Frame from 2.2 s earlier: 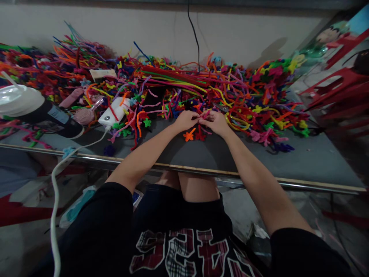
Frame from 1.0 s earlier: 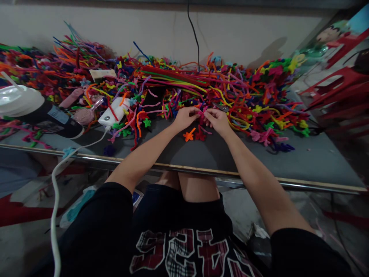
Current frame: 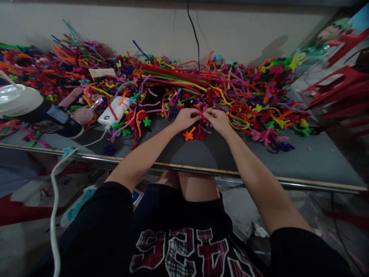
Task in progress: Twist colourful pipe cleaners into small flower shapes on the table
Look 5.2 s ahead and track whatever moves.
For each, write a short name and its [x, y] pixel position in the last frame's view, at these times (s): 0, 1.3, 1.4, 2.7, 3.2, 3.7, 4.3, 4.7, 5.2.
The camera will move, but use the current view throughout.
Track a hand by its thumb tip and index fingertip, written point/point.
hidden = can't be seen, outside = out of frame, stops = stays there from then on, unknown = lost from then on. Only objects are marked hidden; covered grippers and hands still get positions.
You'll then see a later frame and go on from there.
pink pipe cleaner flower: [202, 114] [201, 112] [201, 112] [201, 112] [201, 112] [202, 114] [202, 114] [201, 110] [196, 106]
left hand: [200, 117]/[201, 117] [201, 112]/[202, 111] [201, 112]/[202, 111] [203, 112]/[202, 112] [201, 113]/[200, 114] [202, 115]/[198, 120] [204, 112]/[199, 118] [202, 111]/[201, 114] [196, 103]/[193, 109]

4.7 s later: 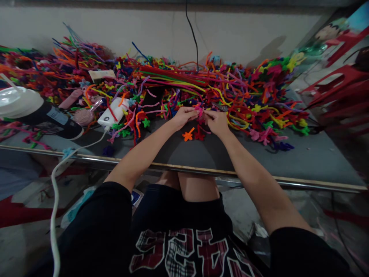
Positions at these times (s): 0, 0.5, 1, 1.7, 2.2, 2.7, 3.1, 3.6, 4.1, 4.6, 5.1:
left hand: [201, 111]/[200, 114] [195, 104]/[192, 110] [199, 114]/[200, 117] [200, 111]/[197, 118] [201, 114]/[197, 121] [200, 114]/[193, 122] [198, 115]/[193, 122] [199, 115]/[194, 122] [200, 117]/[198, 122] [200, 112]/[197, 121] [202, 114]/[197, 120]

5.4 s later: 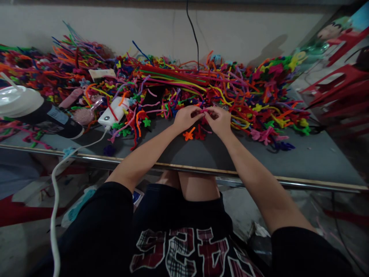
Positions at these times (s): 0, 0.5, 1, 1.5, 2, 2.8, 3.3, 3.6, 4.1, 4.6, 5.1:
left hand: [204, 114]/[202, 113] [202, 113]/[200, 114] [202, 114]/[201, 116] [202, 115]/[199, 117] [201, 113]/[200, 117] [203, 112]/[200, 116] [205, 115]/[200, 118] [204, 115]/[200, 119] stops

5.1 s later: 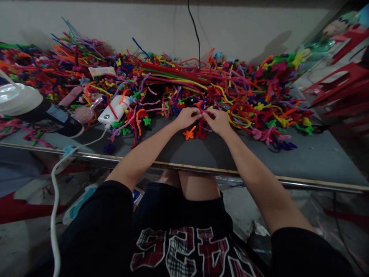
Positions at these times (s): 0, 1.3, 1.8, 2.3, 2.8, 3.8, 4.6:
left hand: [202, 116]/[199, 119] [202, 116]/[199, 120] [202, 117]/[198, 121] [202, 117]/[199, 120] [203, 113]/[201, 117] [203, 114]/[202, 112] [202, 109]/[201, 111]
right hand: [202, 113]/[201, 114] [202, 113]/[206, 121] [202, 114]/[203, 120] [202, 113]/[205, 121] [204, 110]/[206, 121] [201, 118]/[200, 114] [205, 109]/[204, 113]

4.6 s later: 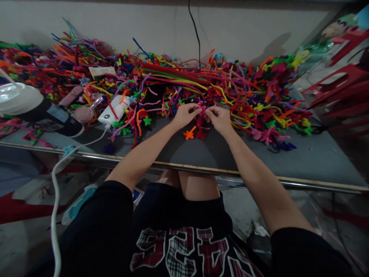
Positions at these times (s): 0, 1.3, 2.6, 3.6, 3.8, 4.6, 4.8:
pink pipe cleaner flower: [203, 111] [197, 120] stops
long magenta pipe cleaner: hidden hidden [192, 101] [195, 103] [198, 102] stops
left hand: [202, 109]/[201, 111] [187, 100]/[190, 96] [190, 105]/[195, 101] [198, 107]/[195, 115] [196, 105]/[194, 113] [199, 108]/[199, 112] [195, 108]/[199, 107]
right hand: [205, 109]/[204, 113] [205, 110]/[203, 117] [195, 110]/[190, 104] [200, 110]/[193, 105] [204, 108]/[198, 107] [199, 111]/[196, 110] [199, 109]/[199, 114]

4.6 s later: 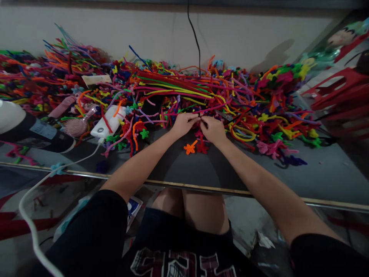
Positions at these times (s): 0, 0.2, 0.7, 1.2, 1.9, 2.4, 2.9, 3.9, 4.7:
right hand: [200, 122]/[197, 121] [199, 121]/[199, 126] [200, 120]/[198, 122] [202, 119]/[202, 123] [200, 126]/[199, 128] [199, 129]/[199, 130] [201, 126]/[198, 127] [199, 127]/[198, 129] [200, 123]/[199, 126]

